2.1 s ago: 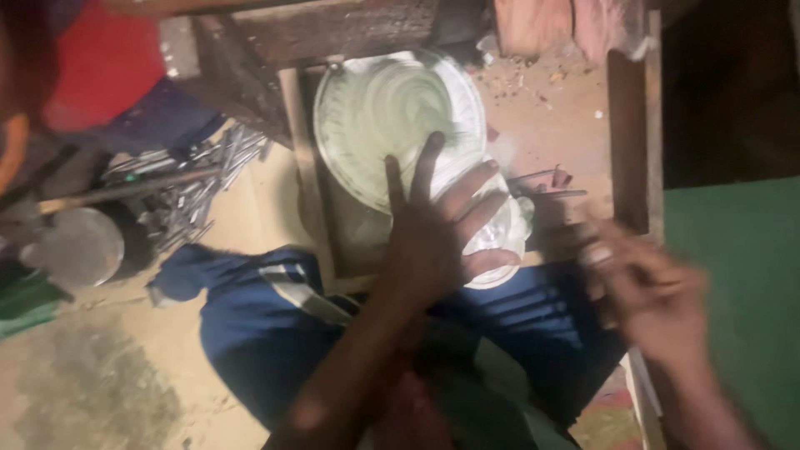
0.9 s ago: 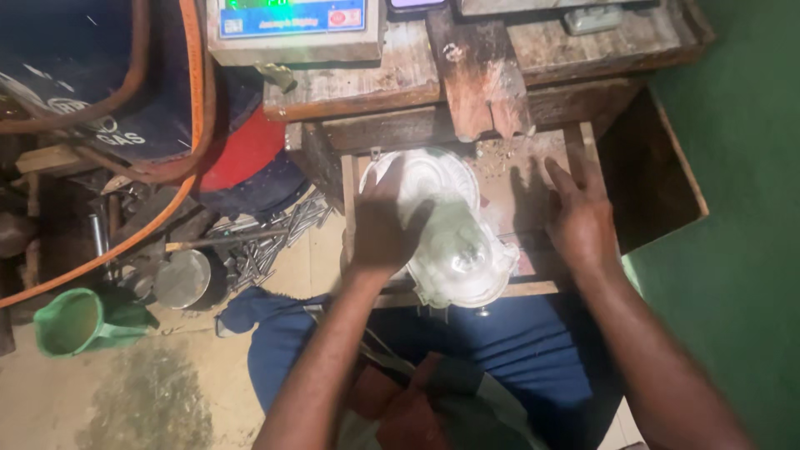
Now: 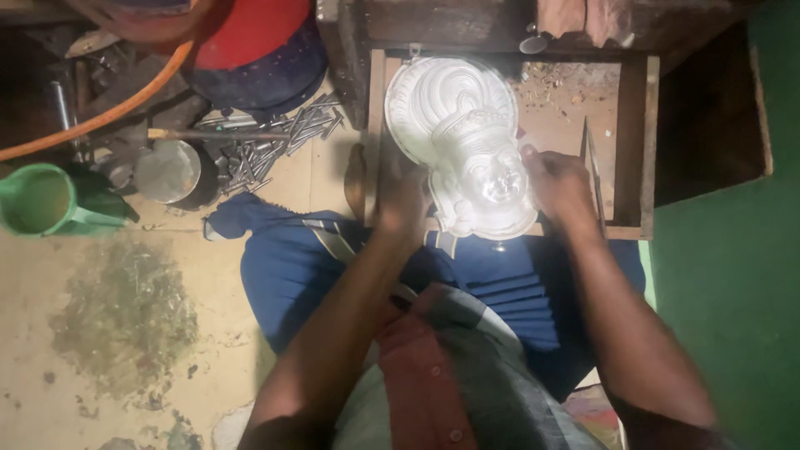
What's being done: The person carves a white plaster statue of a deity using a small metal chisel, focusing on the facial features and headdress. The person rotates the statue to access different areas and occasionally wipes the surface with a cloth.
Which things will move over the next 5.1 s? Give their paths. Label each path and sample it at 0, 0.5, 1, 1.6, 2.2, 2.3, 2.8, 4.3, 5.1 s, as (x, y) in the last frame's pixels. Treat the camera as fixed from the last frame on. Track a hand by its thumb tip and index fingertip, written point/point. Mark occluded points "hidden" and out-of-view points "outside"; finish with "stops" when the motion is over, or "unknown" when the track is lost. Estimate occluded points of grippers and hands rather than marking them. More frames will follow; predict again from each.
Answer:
silver-white deity face statue: (462, 148) (485, 147) (485, 160) (481, 177) (481, 176) (481, 175) (485, 176) (482, 204) (436, 184)
thin metal chisel: (590, 162) (582, 153) (580, 150) (576, 158) (575, 155) (573, 154) (570, 152) (552, 158) (538, 150)
left hand: (428, 169)/(411, 149) (429, 171)/(432, 149) (420, 193)/(434, 192) (415, 209)/(423, 191) (412, 209)/(427, 190) (401, 200)/(423, 185) (393, 198)/(416, 182) (391, 210)/(402, 200) (351, 182)/(345, 159)
right hand: (528, 148)/(534, 167) (547, 178)/(552, 172) (556, 184)/(562, 175) (569, 178)/(561, 177) (566, 178)/(558, 176) (565, 177)/(557, 177) (574, 184)/(566, 186) (570, 190)/(563, 194) (530, 183)/(523, 182)

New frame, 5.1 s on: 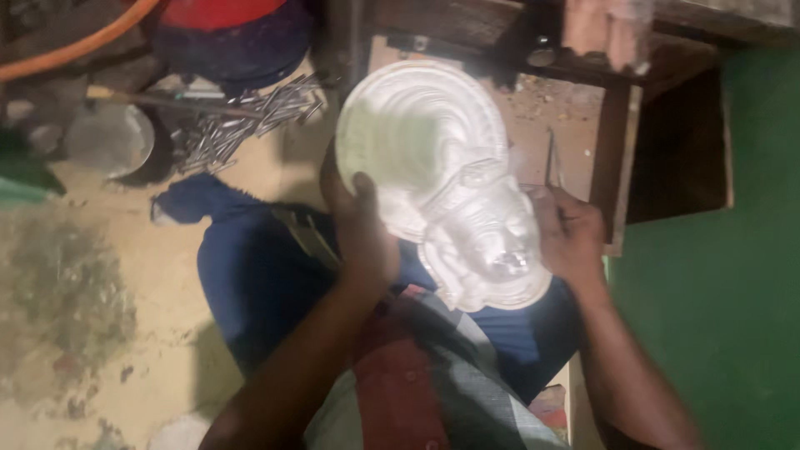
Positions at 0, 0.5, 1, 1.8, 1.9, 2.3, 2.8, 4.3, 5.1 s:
silver-white deity face statue: (448, 188) (430, 199) (479, 244) (485, 252) (490, 260) (490, 256) (488, 241) (450, 235) (477, 250)
thin metal chisel: (550, 162) (565, 156) (527, 218) (515, 234) (516, 241) (511, 237) (576, 197) hidden hidden
left hand: (363, 177)/(351, 149) (373, 162)/(364, 132) (457, 170)/(444, 135) (480, 177)/(479, 140) (488, 182)/(488, 144) (489, 193)/(489, 149) (450, 187)/(469, 178) (359, 182)/(366, 150) (389, 187)/(407, 162)
right hand: (540, 196)/(530, 193) (561, 183)/(576, 166) (611, 252)/(583, 218) (627, 262)/(578, 249) (641, 259)/(562, 245) (644, 273)/(547, 249) (659, 254)/(620, 211) (566, 179)/(564, 170) (589, 163)/(586, 134)

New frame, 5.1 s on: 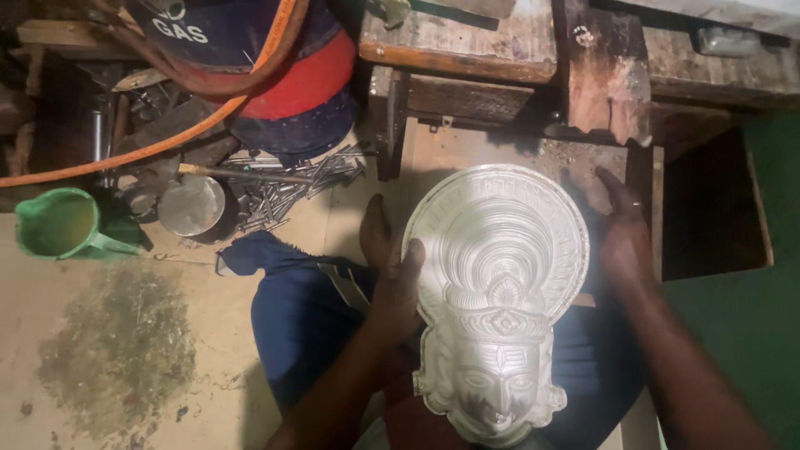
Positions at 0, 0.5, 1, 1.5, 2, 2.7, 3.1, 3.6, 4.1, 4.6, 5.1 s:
silver-white deity face statue: (495, 302) (495, 297) (466, 284) (543, 242) (478, 240) (419, 257) (332, 276) (292, 298) (314, 307) (309, 305) (300, 318)
wooden tool drawer: (556, 169) (556, 169) (556, 169) (556, 169) (556, 169) (552, 216) (549, 199) (528, 152) stops
wooden drawer with printed picture: hidden hidden hidden hidden hidden hidden hidden (514, 173) (521, 184) (516, 217) (512, 177)
left hand: (413, 247)/(431, 224) (421, 242)/(406, 207) (397, 249)/(402, 219) (499, 200)/(453, 176) (440, 239)/(412, 154) (345, 237)/(336, 185) (251, 285)/(252, 234) (219, 325)/(212, 290) (265, 334)/(245, 321) (236, 332)/(237, 307) (247, 348)/(229, 325)
right hand: (603, 220)/(598, 194) (596, 269)/(577, 268) (553, 291)/(530, 282) (609, 257)/(616, 240) (628, 245)/(627, 218) (521, 307)/(510, 309) (529, 275)/(523, 283) (551, 177)/(552, 183) (507, 204)/(501, 215) (502, 278)/(497, 281) (519, 188)/(523, 191)

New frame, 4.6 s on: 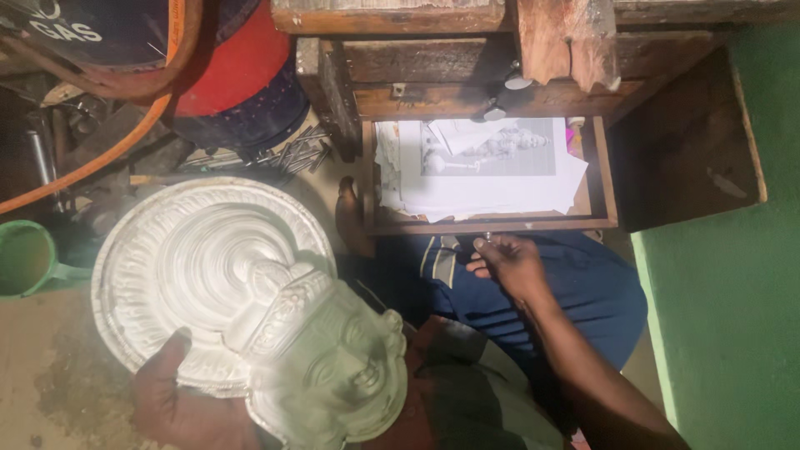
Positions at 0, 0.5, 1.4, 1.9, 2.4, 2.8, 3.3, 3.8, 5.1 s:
silver-white deity face statue: (256, 306) (255, 319) (224, 309) (192, 323) (200, 324) (222, 319) (239, 316) (214, 325) (285, 278)
wooden drawer with printed picture: (485, 175) (474, 132) hidden hidden hidden hidden hidden hidden hidden
wooden drawer with papers and glue tubes: (481, 60) (481, 60) (548, 138) (526, 136) stops
bunch of white paper sheets: hidden hidden (555, 135) (529, 138) (562, 122) (536, 118) (579, 124) (518, 120) (500, 138)
left hand: (173, 350)/(176, 321) (198, 359)/(176, 339) (122, 352)/(150, 298) (91, 369)/(118, 321) (125, 377)/(124, 361) (139, 360)/(169, 325) (144, 343)/(178, 304) (135, 368)/(150, 347) (204, 307)/(225, 288)
right hand: (479, 241)/(475, 244) (484, 142)/(490, 145) (532, 243)/(518, 245) (470, 229)/(507, 147) (620, 135)/(603, 98) (520, 182)/(505, 125) (463, 106)/(437, 36) (536, 130)/(509, 111) (591, 72)/(594, 36)

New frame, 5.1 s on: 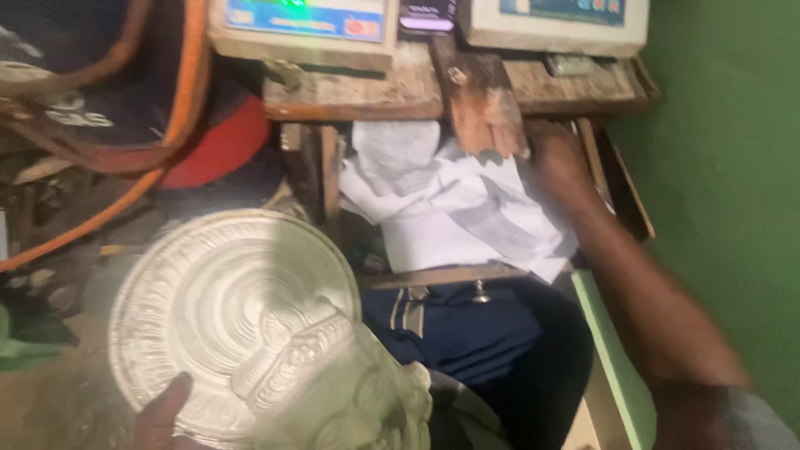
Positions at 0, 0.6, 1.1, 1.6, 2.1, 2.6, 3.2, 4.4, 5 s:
silver-white deity face statue: (265, 344) (255, 358) (260, 345) (253, 373) (261, 369) (242, 381) (256, 371) (253, 377) (269, 368)
wooden drawer with papers and glue tubes: (469, 206) (469, 206) (469, 206) (469, 206) (469, 206) (469, 206) (469, 206) (450, 145) (428, 152)
bunch of white paper sheets: (456, 202) (478, 204) (478, 204) (473, 200) (472, 195) (476, 197) (407, 141) stops
orange and black utility knife: hidden hidden (680, 321) (509, 159) hidden hidden (557, 434) (469, 233) (507, 114)
left hand: (181, 377)/(202, 358) (170, 387)/(192, 364) (172, 377)/(203, 330) (164, 402)/(197, 349) (174, 403)/(206, 350) (158, 412)/(184, 362) (172, 404)/(200, 358) (179, 402)/(213, 354) (192, 404)/(200, 373)
right hand: (519, 153)/(516, 129) (602, 167)/(617, 121) (635, 288)/(686, 230) (486, 200)/(470, 160) (481, 219)/(448, 177) (416, 206)/(406, 140) (516, 352)/(520, 343) (469, 167)/(467, 175) (463, 56)/(481, 30)

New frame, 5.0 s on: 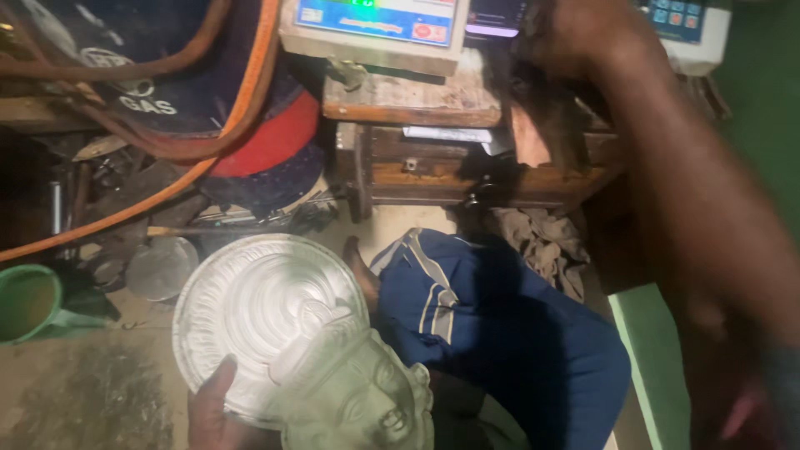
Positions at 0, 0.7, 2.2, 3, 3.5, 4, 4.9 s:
silver-white deity face statue: (302, 347) (334, 349) (291, 391) (294, 390) (292, 391) (299, 386) (279, 347)
wooden tool drawer: (475, 177) (475, 177) (475, 177) (475, 177) (475, 177) (475, 177) (503, 199)
orange and black utility knife: (562, 106) (551, 121) hidden (562, 116) (559, 127) (524, 267) (514, 315)
left hand: (231, 377)/(238, 348) (273, 327)/(280, 295) (216, 384)/(221, 355) (222, 382)/(220, 355) (217, 386)/(215, 359) (248, 380)/(228, 355) (165, 367)/(199, 325)
right hand: (523, 43)/(544, 16) (522, 51)/(527, 7) unknown

